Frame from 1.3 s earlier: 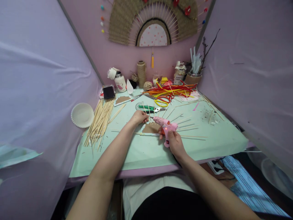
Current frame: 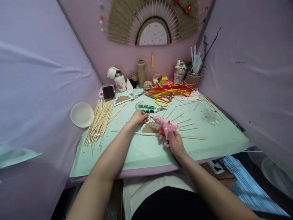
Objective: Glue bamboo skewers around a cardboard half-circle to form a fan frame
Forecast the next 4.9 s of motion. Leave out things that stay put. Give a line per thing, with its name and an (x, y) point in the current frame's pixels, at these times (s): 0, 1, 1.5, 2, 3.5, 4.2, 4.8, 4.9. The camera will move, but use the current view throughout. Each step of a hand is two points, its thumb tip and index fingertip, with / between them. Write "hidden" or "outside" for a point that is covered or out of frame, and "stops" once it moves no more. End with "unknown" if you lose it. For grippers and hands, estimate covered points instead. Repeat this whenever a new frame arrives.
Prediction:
pink hot glue gun: (168, 126) (168, 127) (167, 128) (167, 128) (157, 126) (158, 126) stops
bamboo skewer: hidden hidden hidden (117, 111) (135, 107) (136, 108) stops
left hand: (148, 115)/(148, 119) (147, 114)/(146, 120) (114, 115)/(114, 113) (113, 115)/(114, 113) (138, 108)/(136, 109) (138, 108)/(137, 110) (141, 111)/(140, 111) (141, 111)/(141, 112)
right hand: (169, 128)/(160, 132) (170, 129)/(160, 131) (169, 130)/(159, 133) (169, 130)/(159, 132) (155, 126)/(159, 135) (155, 125)/(160, 135) (157, 127)/(162, 137) (157, 127)/(162, 137)

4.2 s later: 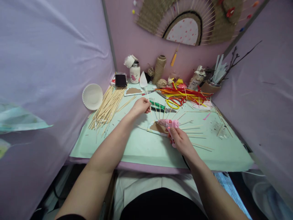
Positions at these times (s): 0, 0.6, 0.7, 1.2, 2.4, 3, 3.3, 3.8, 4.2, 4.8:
pink hot glue gun: (170, 126) (172, 127) (172, 127) (176, 130) (176, 131) (176, 131) (176, 131) (176, 131) (177, 130) (182, 131)
bamboo skewer: (149, 103) (150, 104) (150, 104) (150, 108) (151, 111) (152, 111) (152, 111) (152, 111) (152, 111) (155, 110)
left hand: (151, 104)/(150, 105) (152, 106)/(152, 107) (152, 107)/(153, 108) (152, 109)/(152, 110) (154, 110)/(154, 114) (156, 113)/(154, 115) (156, 113)/(154, 115) (156, 113)/(154, 115) (157, 115)/(152, 117) (151, 133)/(153, 122)
right hand: (169, 125)/(170, 136) (171, 127)/(171, 138) (171, 127)/(172, 138) (177, 130)/(169, 135) (176, 132)/(170, 138) (176, 133)/(169, 139) (176, 132)/(169, 138) (176, 133)/(169, 138) (177, 133)/(170, 138) (184, 134)/(171, 133)

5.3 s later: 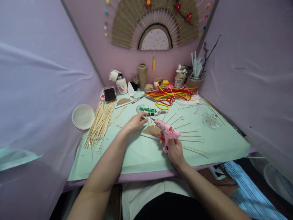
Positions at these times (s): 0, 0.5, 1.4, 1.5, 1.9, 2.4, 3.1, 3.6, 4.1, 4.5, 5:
pink hot glue gun: (168, 132) (167, 132) (169, 132) (169, 132) (170, 133) (172, 133) (171, 133) (171, 133) (170, 133) (170, 133) (170, 125)
left hand: (147, 120)/(148, 116) (148, 121)/(149, 120) (149, 124)/(149, 121) (149, 123)/(149, 121) (149, 121)/(148, 118) (148, 121)/(146, 116) (153, 122)/(152, 119) (151, 138)/(153, 118) (151, 137)/(154, 123) stops
right hand: (169, 135)/(159, 136) (168, 135)/(159, 137) (170, 135)/(159, 135) (170, 135)/(160, 136) (172, 136)/(161, 135) (173, 137)/(162, 136) (173, 137)/(161, 137) (173, 136)/(162, 136) (172, 136)/(161, 137) (171, 136)/(160, 137) (173, 128)/(161, 129)

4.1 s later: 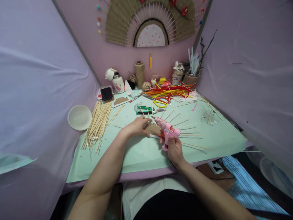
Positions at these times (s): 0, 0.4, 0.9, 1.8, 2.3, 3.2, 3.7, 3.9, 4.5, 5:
pink hot glue gun: (168, 131) (168, 131) (168, 123) (164, 122) stops
right hand: (170, 134)/(159, 135) (169, 134)/(159, 135) (171, 126)/(159, 128) (167, 122)/(157, 125) (166, 124)/(156, 127) (166, 124)/(156, 126) (166, 124)/(156, 127) stops

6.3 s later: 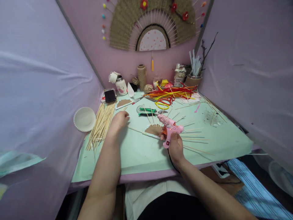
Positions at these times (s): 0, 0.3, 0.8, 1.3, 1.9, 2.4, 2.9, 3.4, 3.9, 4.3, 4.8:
pink hot glue gun: (171, 127) (170, 128) (169, 128) (168, 126) (161, 127) (159, 127) (158, 127) (159, 127) (161, 128) (166, 127) (165, 129)
bamboo skewer: hidden hidden (122, 110) (135, 101) (141, 115) (141, 115) (141, 116) (142, 115) (142, 115) (142, 115) (143, 117)
left hand: (128, 117)/(130, 117) (119, 116)/(120, 115) (119, 115)/(119, 114) (136, 101)/(136, 101) (142, 114)/(141, 115) (141, 114)/(141, 116) (141, 114)/(141, 116) (141, 114)/(141, 116) (142, 113)/(141, 115) (142, 113)/(142, 115) (143, 115)/(145, 118)
right hand: (174, 130)/(162, 130) (174, 130)/(162, 131) (172, 130)/(161, 131) (169, 127)/(160, 130) (158, 126)/(162, 136) (156, 126)/(160, 136) (155, 126)/(160, 135) (156, 126)/(161, 136) (158, 128)/(162, 137) (163, 128)/(163, 135) (164, 130)/(163, 137)

